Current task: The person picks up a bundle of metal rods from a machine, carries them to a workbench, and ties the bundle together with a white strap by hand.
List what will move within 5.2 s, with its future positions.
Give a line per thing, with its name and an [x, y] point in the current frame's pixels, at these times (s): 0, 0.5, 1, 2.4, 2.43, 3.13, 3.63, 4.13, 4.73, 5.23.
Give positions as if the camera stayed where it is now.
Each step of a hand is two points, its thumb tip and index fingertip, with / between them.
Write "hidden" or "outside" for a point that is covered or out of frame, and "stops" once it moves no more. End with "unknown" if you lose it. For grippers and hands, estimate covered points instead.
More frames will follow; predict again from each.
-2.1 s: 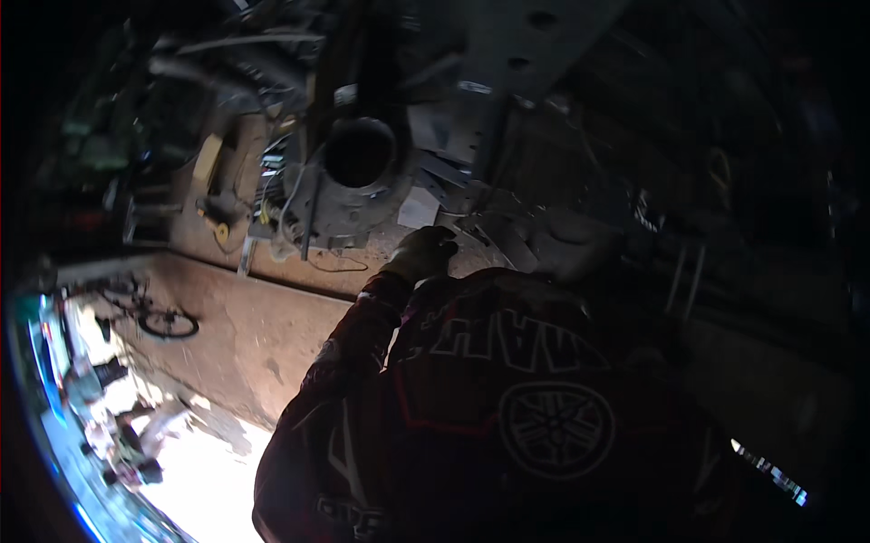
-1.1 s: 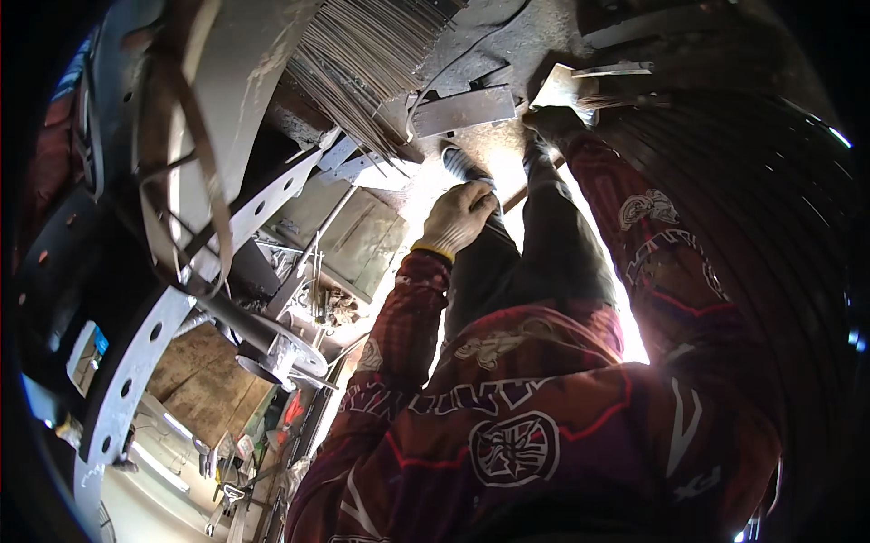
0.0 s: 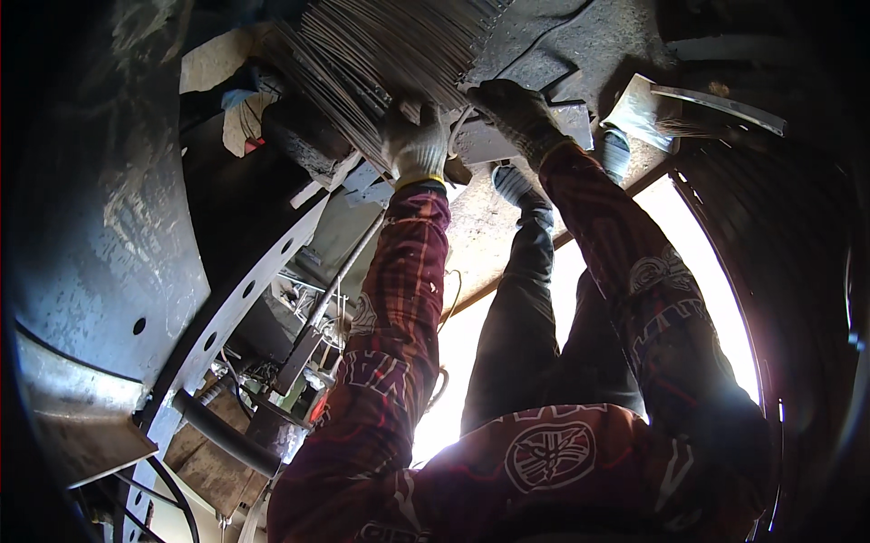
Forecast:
bundle of thin metal rods: [356, 92] [368, 81] [368, 92] [357, 96] [357, 98] [363, 96] [360, 103] [375, 122] [343, 105] [359, 92]
left hand: [433, 99]/[409, 96] [431, 90]/[401, 82] [407, 126]/[401, 121] [390, 110]/[383, 98] [389, 113]/[384, 101] [431, 121]/[399, 101] [413, 144]/[372, 126] [396, 152]/[375, 147] [406, 109]/[403, 111] [424, 105]/[428, 110]
right hand: [472, 101]/[477, 98] [457, 96]/[457, 96] [465, 87]/[461, 91] [446, 96]/[443, 101] [446, 96]/[443, 101] [452, 97]/[450, 101] [451, 97]/[448, 101] [451, 98]/[447, 101] [448, 99]/[442, 104] [446, 104]/[438, 106]

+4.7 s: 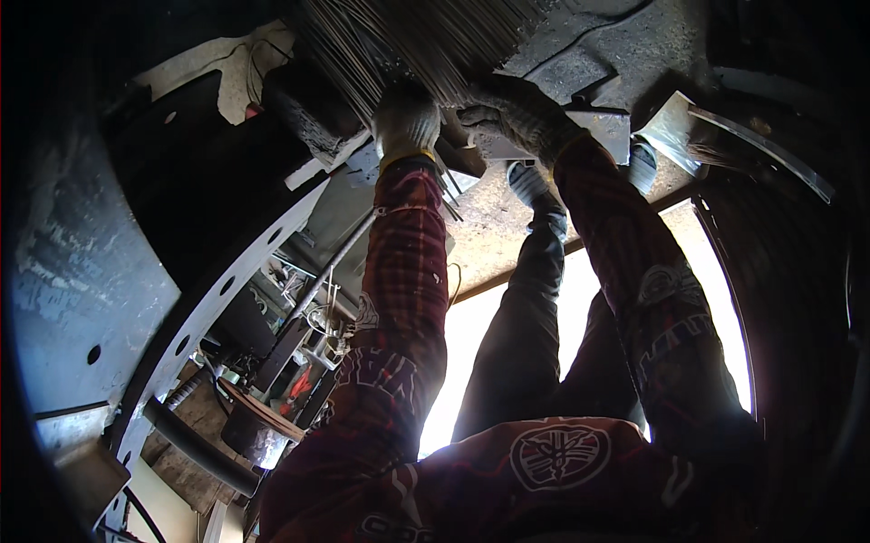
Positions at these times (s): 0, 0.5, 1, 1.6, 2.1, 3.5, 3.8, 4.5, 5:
bundle of thin metal rods: [362, 75] [381, 62] [372, 67] [362, 62] [383, 82] [384, 53] [392, 55] [399, 64] [403, 59]
left hand: [431, 88]/[427, 90] [454, 86]/[457, 92] [417, 92]/[404, 84] [376, 60]/[363, 61] [377, 92]/[368, 82] [432, 77]/[419, 82] [449, 67]/[428, 76] [439, 80]/[425, 85] [441, 82]/[430, 84]
right hand: [483, 83]/[474, 88] [480, 89]/[470, 90] [481, 87]/[473, 88] [476, 90]/[471, 85] [475, 92]/[470, 88] [445, 112]/[444, 116] [442, 117]/[446, 111] [451, 123]/[447, 107] [449, 121]/[447, 105]

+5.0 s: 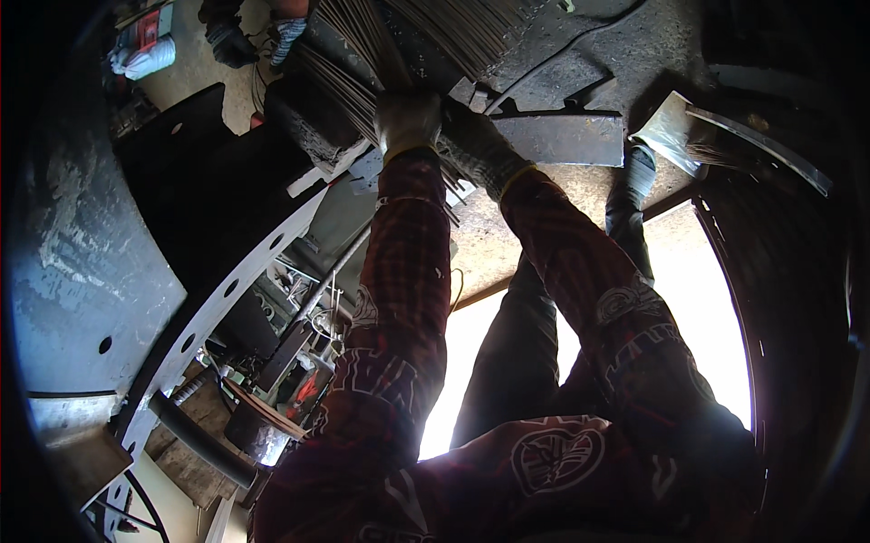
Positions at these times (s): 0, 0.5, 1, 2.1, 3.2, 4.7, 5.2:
bundle of thin metal rods: [387, 75] [391, 77] [370, 99] [389, 120] [509, 200] [505, 191] [496, 182]
left hand: [426, 95]/[415, 97] [431, 93]/[423, 88] [404, 113]/[407, 109] [507, 208]/[493, 177] [514, 180]/[522, 162] [552, 223]/[542, 200] [544, 227]/[536, 204]
right hand: [435, 133]/[433, 118] [433, 133]/[437, 122] [394, 152]/[400, 136] [406, 166]/[409, 123] [479, 212]/[470, 166] [553, 283]/[552, 241] [519, 302]/[531, 261]

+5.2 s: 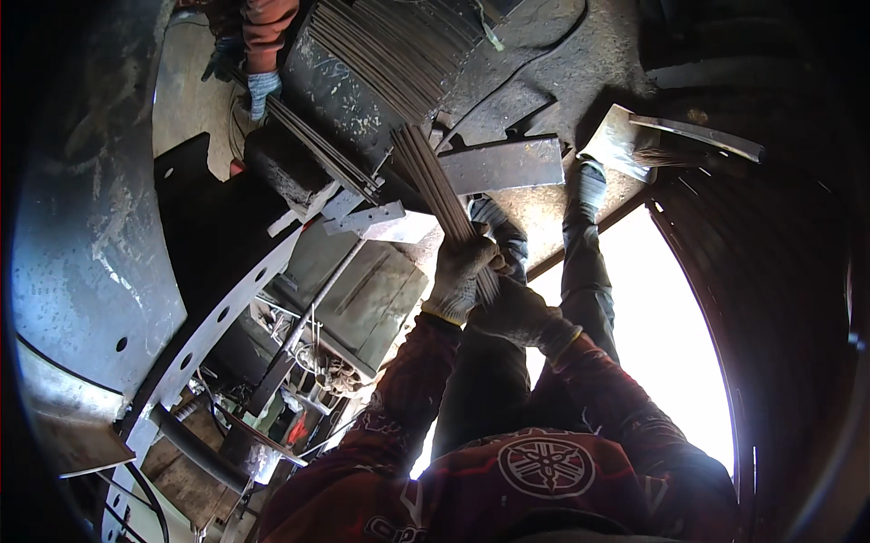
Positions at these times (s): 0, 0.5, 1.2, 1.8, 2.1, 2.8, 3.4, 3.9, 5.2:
bundle of thin metal rods: [449, 210] [439, 230] [449, 243] [476, 212] [476, 223] [474, 233] [525, 318] [542, 352] [458, 283]
white tying strap: hidden hidden [558, 30] [516, 261] [529, 271] [528, 301] [532, 318] [522, 354] [462, 304]
left hand: [492, 245]/[484, 226] [478, 261]/[468, 242] [485, 275]/[476, 253] [505, 258]/[518, 226] [507, 266]/[514, 233] [502, 275]/[496, 253] [521, 324]/[517, 308] [513, 370]/[512, 353] [475, 310]/[456, 294]
right hand: [480, 316]/[489, 279] [480, 11]/outside [568, 44]/[557, 51] [535, 283]/[521, 266] [555, 303]/[548, 302] [571, 341]/[561, 325] [545, 309]/[543, 295] [515, 328]/[521, 306] [501, 346]/[502, 331]

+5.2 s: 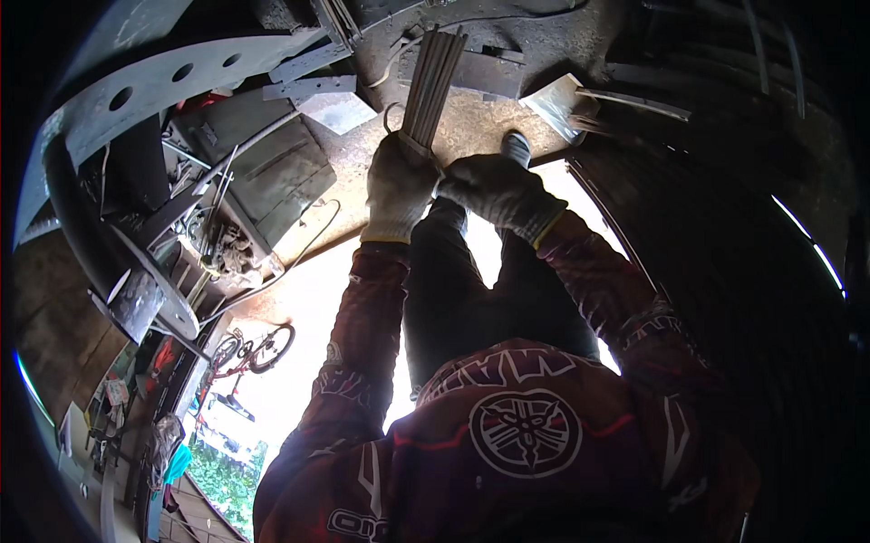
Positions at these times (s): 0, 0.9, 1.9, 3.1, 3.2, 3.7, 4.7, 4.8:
bundle of thin metal rods: [419, 129] [462, 59] [466, 60] [457, 71] [462, 71] [452, 73] [471, 68] [469, 67]
white tying strap: [419, 147] [466, 57] [467, 53] [466, 64] [473, 65] [446, 43] [476, 65] [474, 64]
left hand: [428, 157]/[409, 143] [467, 65]/[465, 46] [464, 63]/[471, 48] [469, 61]/[475, 57] stops
right hand: [449, 192]/[452, 180] [467, 71]/[467, 51] [468, 71]/[480, 68] [481, 48]/[476, 26] [478, 55]/[474, 36] [469, 81]/[471, 70] [478, 60]/[474, 40] [475, 60]/[468, 41]

